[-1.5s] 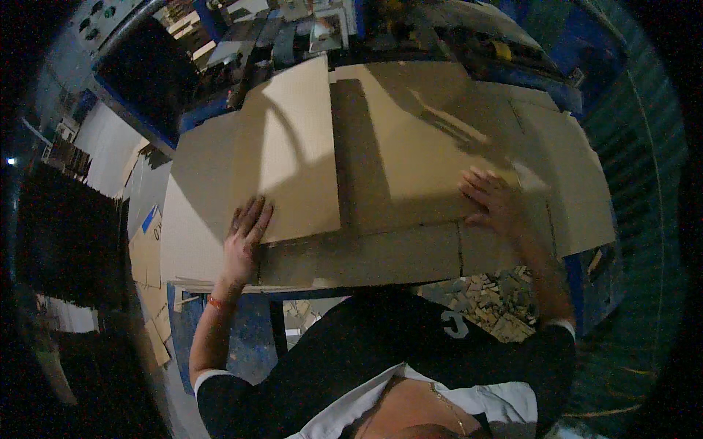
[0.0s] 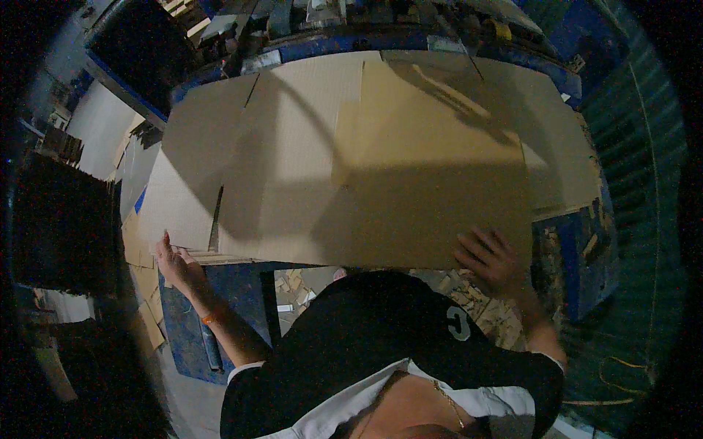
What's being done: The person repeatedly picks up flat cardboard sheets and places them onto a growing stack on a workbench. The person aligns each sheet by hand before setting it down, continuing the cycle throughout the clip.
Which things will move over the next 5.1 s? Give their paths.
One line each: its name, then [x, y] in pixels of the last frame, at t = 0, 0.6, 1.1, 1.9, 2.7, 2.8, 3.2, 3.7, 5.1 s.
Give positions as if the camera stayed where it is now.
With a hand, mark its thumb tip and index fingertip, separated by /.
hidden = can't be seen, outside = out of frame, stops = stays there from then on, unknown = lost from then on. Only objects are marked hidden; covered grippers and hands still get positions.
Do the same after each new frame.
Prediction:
slotted brown cardboard sheet: [362, 167] [375, 162] [371, 130] [371, 114] [340, 12] [340, 12] hidden hidden hidden
slotted brown cardboard sheet: [555, 154] [555, 154] [555, 154] [555, 154] [555, 154] [555, 154] [350, 141] [367, 150] [347, 6]
left hand: [166, 243]/[166, 232] [270, 247]/[287, 223] [232, 177]/[229, 160] [277, 183]/[250, 144] [243, 108]/[208, 87] [180, 169]/[156, 176] [156, 218]/[145, 231] [154, 226]/[153, 216] [160, 222]/[145, 220]
right hand: [471, 269]/[460, 252] [486, 255]/[473, 238] [502, 129]/[501, 123] [499, 168]/[504, 132] [493, 116]/[503, 102] [537, 150]/[550, 141] [574, 178]/[583, 179] [582, 208]/[598, 198] [556, 181]/[571, 182]

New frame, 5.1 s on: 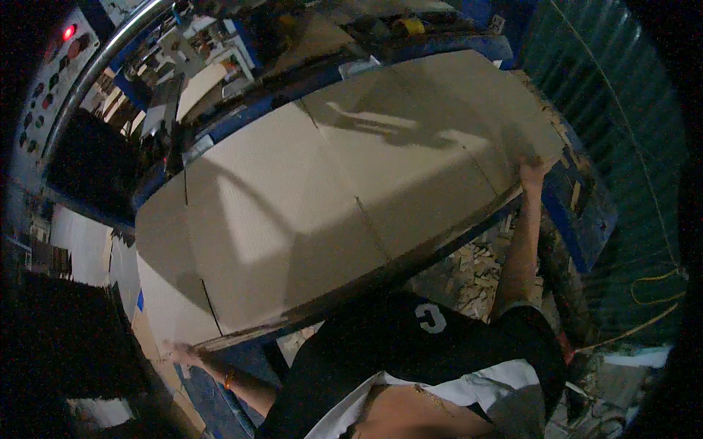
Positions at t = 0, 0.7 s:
slotted brown cardboard sheet: [335, 187] [289, 202]
left hand: [162, 320]/[148, 322] [116, 309]/[115, 300]
right hand: [517, 153]/[532, 147] [549, 126]/[545, 119]

